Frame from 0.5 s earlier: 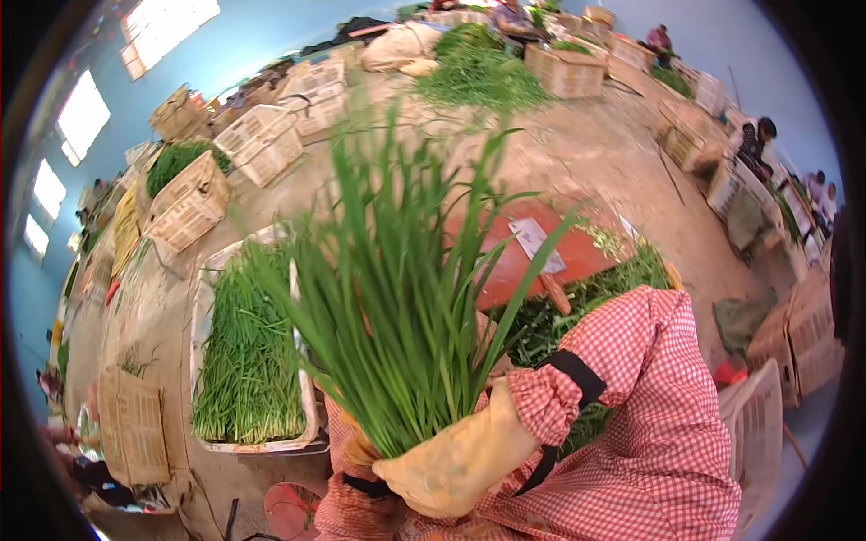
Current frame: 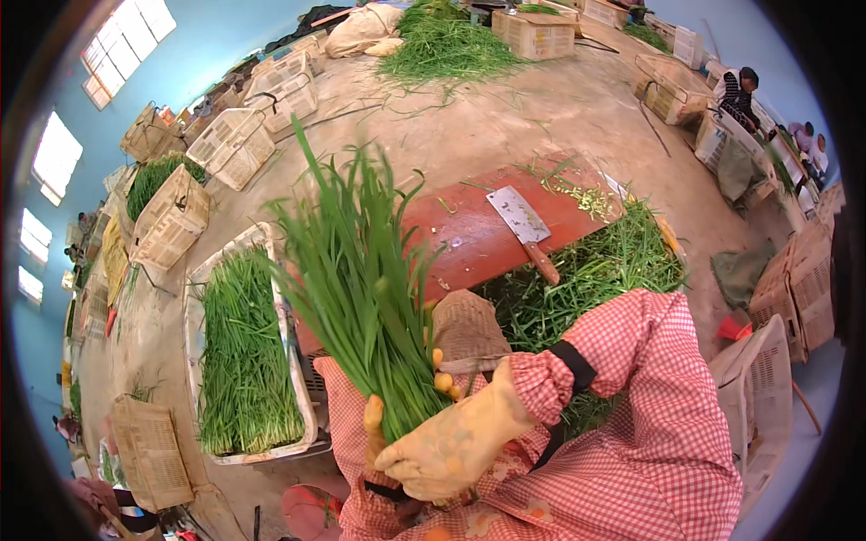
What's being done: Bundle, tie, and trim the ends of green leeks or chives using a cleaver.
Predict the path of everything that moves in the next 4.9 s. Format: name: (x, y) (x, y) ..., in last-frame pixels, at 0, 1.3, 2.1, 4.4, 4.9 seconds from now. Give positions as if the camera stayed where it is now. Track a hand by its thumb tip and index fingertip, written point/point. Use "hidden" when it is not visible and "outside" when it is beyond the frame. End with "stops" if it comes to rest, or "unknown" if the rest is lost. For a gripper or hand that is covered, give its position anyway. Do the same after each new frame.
bunch of green chives: (368, 308) (458, 174) (460, 157) (466, 200) (492, 281)
left hand: (357, 392)/(419, 345) (437, 232)/(432, 209) (462, 203)/(462, 193) (477, 173)/(478, 175) (389, 191)/(392, 187)

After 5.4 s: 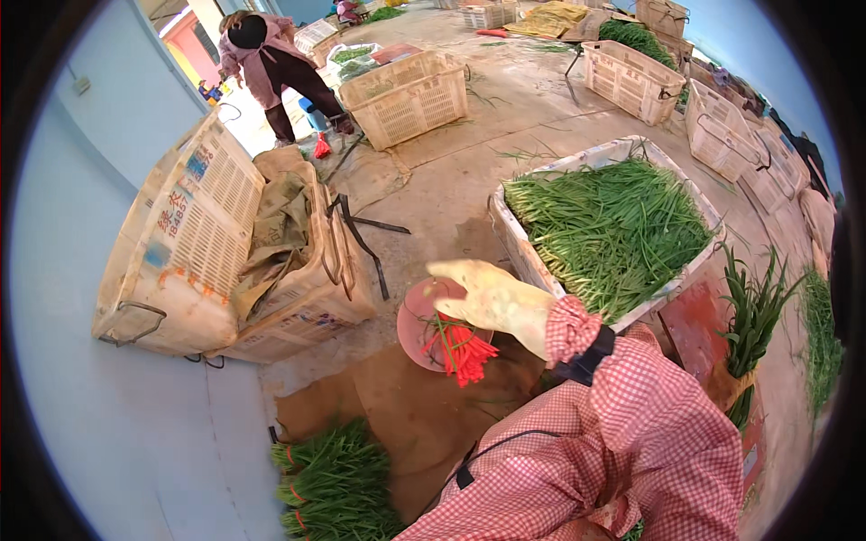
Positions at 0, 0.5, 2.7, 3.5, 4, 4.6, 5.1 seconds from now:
bunch of green chives: (744, 352) (758, 365) (770, 422) (776, 408) (801, 405) (768, 387) (757, 362)
left hand: (787, 345)/(787, 341) (771, 369)/(773, 355) (798, 338)/(795, 329) (785, 368)/(786, 347) (765, 432)/(780, 395) (800, 366)/(803, 351) (806, 296)/(812, 295)

